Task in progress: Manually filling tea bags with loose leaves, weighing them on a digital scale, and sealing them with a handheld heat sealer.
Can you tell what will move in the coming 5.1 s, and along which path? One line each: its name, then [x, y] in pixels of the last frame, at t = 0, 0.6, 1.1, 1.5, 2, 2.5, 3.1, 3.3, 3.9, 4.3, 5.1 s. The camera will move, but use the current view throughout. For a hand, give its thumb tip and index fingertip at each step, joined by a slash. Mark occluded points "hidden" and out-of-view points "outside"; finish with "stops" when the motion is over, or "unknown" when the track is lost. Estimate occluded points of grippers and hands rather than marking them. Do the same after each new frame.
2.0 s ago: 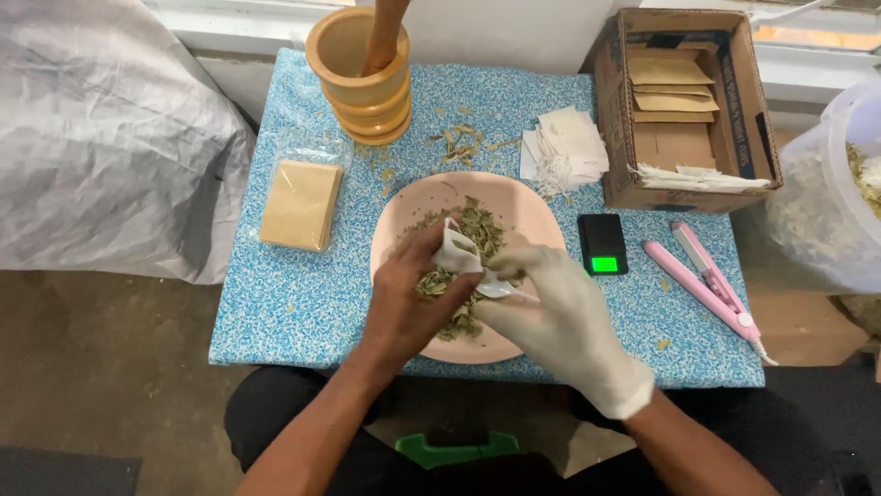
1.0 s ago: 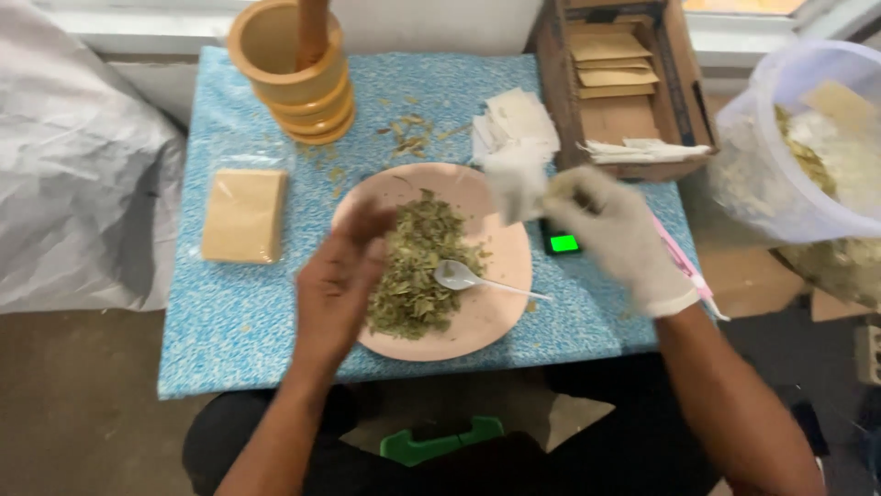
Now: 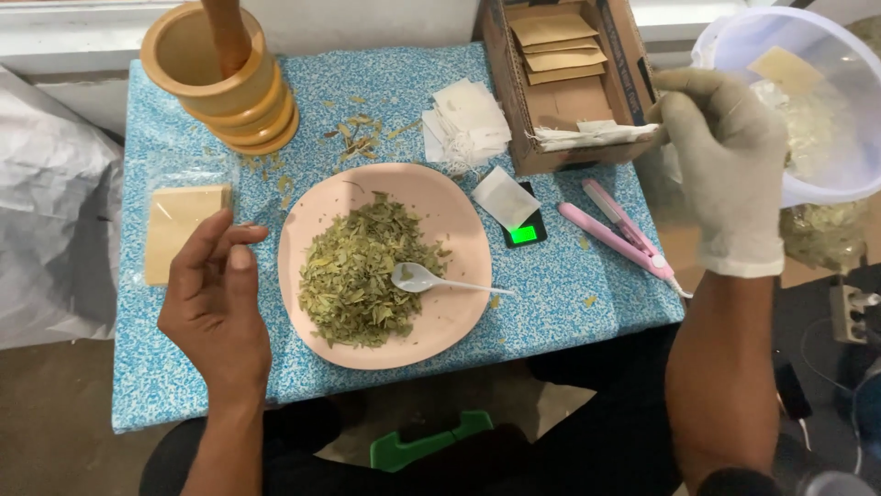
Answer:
left hand: [241, 254]/[221, 219] [235, 193]/[247, 183] [183, 225]/[193, 210] [196, 225]/[206, 213] [192, 226]/[205, 215] [192, 226]/[205, 218] [195, 227]/[205, 214] [223, 225]/[227, 210] [290, 268]/[268, 235] [288, 271]/[272, 243] [357, 237]/[366, 206]
right hand: [673, 102]/[659, 84] [575, 169]/[560, 161] [556, 178]/[538, 176] [549, 204]/[515, 204] [558, 205]/[515, 200] [562, 208]/[516, 209] [564, 198]/[525, 191] [564, 193]/[551, 184] [552, 195]/[548, 186] [539, 212]/[535, 195] [533, 200]/[523, 197]

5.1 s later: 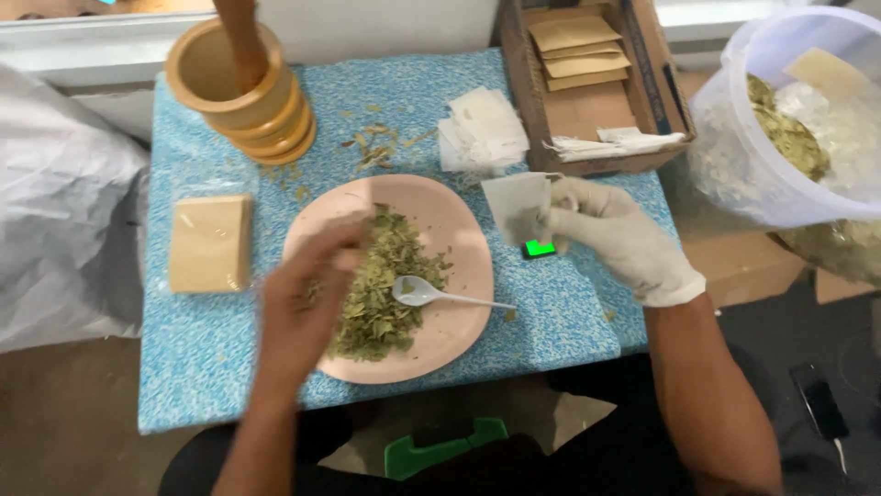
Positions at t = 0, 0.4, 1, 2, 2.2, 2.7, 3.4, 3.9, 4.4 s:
white tea bag: [518, 207] [435, 232] [450, 247] [527, 210] [527, 210] [528, 210] [532, 217] stops
left hand: [353, 254]/[364, 223] [417, 256]/[420, 243] [426, 261]/[434, 255] [296, 236]/[296, 221] [277, 234]/[278, 222] stops
right hand: [537, 216]/[528, 211] [479, 232]/[457, 230] [464, 257]/[466, 216] [645, 134]/[620, 136] [641, 159]/[623, 161] [553, 218]/[540, 197] [578, 210]/[569, 196] [555, 224]/[545, 209] [552, 212]/[559, 204]

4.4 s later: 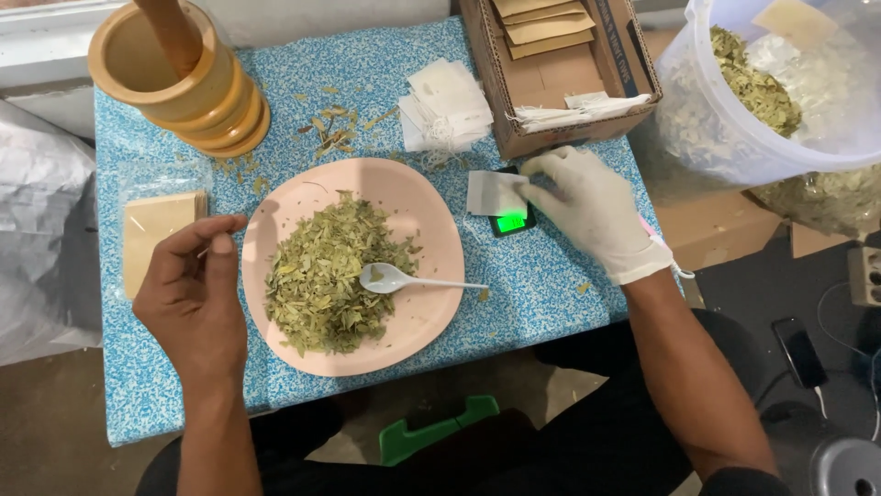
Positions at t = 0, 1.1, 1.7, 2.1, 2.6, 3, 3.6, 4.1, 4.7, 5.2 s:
white tea bag: [496, 193] [380, 260] [368, 274] [374, 272] [362, 263] [261, 253] [263, 262] [293, 265] [349, 278] [367, 280]
white plastic spoon: [403, 280] [403, 280] [403, 280] [403, 280] [403, 280] [394, 280] [442, 241] [405, 249] [417, 228] [399, 245]
left hand: [222, 237]/[221, 224] [362, 284]/[354, 243] [343, 276]/[351, 275] [352, 275]/[357, 271] [360, 284]/[356, 235] [268, 275]/[243, 224] [268, 286]/[247, 234] [296, 291]/[282, 242] [344, 304]/[341, 255] [365, 305]/[367, 255]
right hand: [518, 186]/[525, 177] [377, 265]/[375, 260] [381, 266]/[396, 233] [384, 271]/[391, 259] [381, 273]/[374, 254] [426, 276]/[436, 281] [497, 215]/[479, 227] [436, 234]/[428, 234] [459, 211]/[435, 206] [452, 213]/[420, 216]

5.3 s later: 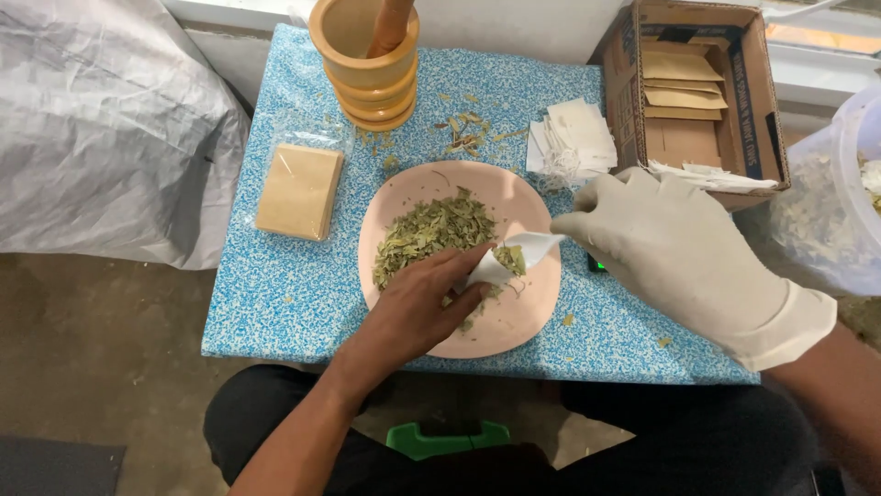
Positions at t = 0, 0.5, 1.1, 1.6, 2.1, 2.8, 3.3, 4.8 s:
white tea bag: [491, 269] [491, 261] [471, 234] [497, 241] [500, 244] [594, 225] [610, 221] [602, 219]
white plastic spoon: [537, 245] [523, 240] [530, 250] [530, 262] [530, 274] stops
left hand: [484, 290]/[492, 243] [485, 285]/[490, 232] [472, 254]/[466, 206] [495, 266]/[484, 214] [475, 245]/[480, 232] [492, 240]/[500, 234] [448, 219]/[455, 201] [413, 204]/[416, 191]
right hand: [606, 226]/[558, 222] [627, 212]/[591, 239] [559, 269]/[553, 266] [504, 267]/[526, 241] [516, 242]/[519, 223] [624, 236]/[613, 222] [640, 234]/[632, 220] [612, 244]/[613, 222]

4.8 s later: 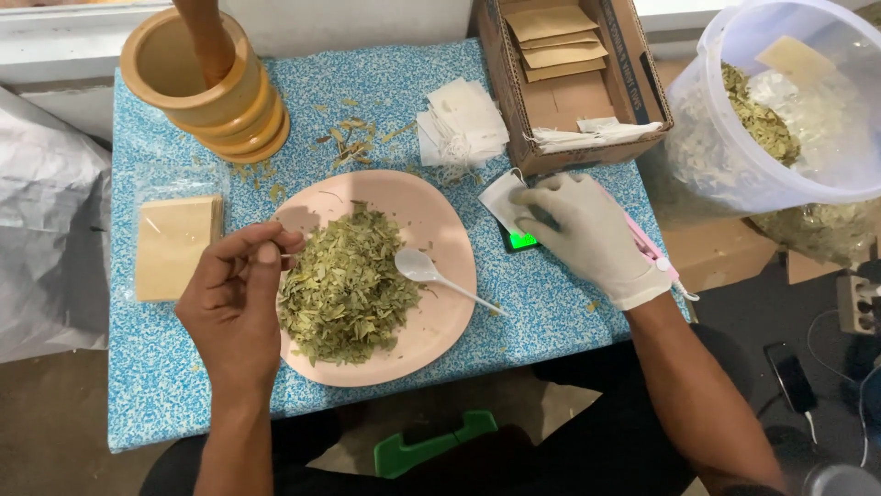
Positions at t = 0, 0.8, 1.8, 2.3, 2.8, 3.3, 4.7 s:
white tea bag: [505, 200] [515, 203] [512, 207] [454, 224] [334, 266] [342, 274] [333, 288]
white plastic spoon: [434, 274] [434, 274] [434, 274] [434, 274] [414, 276] [434, 265] [392, 276]
left hand: [270, 246]/[273, 230] [270, 250]/[274, 232] [245, 252]/[245, 232] [430, 310]/[410, 255] [363, 291]/[349, 270] [343, 292]/[332, 256] [331, 283]/[336, 263]
right hand: [520, 223]/[517, 200] [565, 204]/[543, 190] [533, 210]/[533, 192] [469, 237]/[461, 216] [422, 268]/[417, 244] [462, 264]/[482, 269] [427, 268]/[411, 260]

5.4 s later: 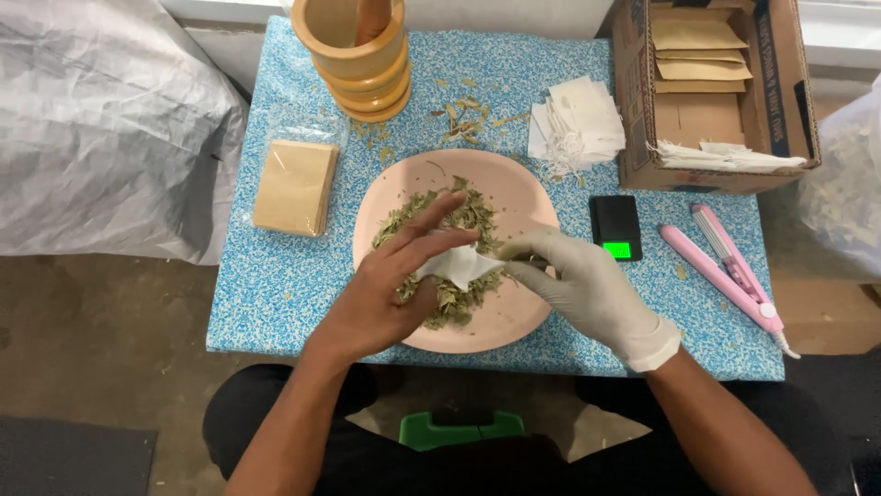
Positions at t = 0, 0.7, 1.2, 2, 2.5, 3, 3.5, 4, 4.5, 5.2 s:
white tea bag: [449, 265] [441, 250] [456, 273] [429, 254] [420, 235] [487, 254] [622, 222] stops
white plastic spoon: [485, 265] [495, 250] [484, 274] [477, 261] [511, 258] [536, 267] stops
left hand: [431, 279]/[474, 239] [434, 259]/[444, 224] [466, 283]/[483, 250] [436, 255]/[447, 233] [411, 236]/[398, 222] [478, 252]/[467, 247] [418, 219]/[411, 182] [400, 215]/[395, 179] [351, 195]/[347, 174] [360, 196]/[362, 181]
right hand: [510, 270]/[500, 260] [537, 255]/[522, 242] [504, 270]/[491, 257] [516, 263]/[502, 250] [541, 259]/[541, 260] [517, 290]/[536, 212] [630, 221]/[636, 207] [712, 210]/[710, 199] [737, 191]/[727, 185] [643, 220]/[667, 213]

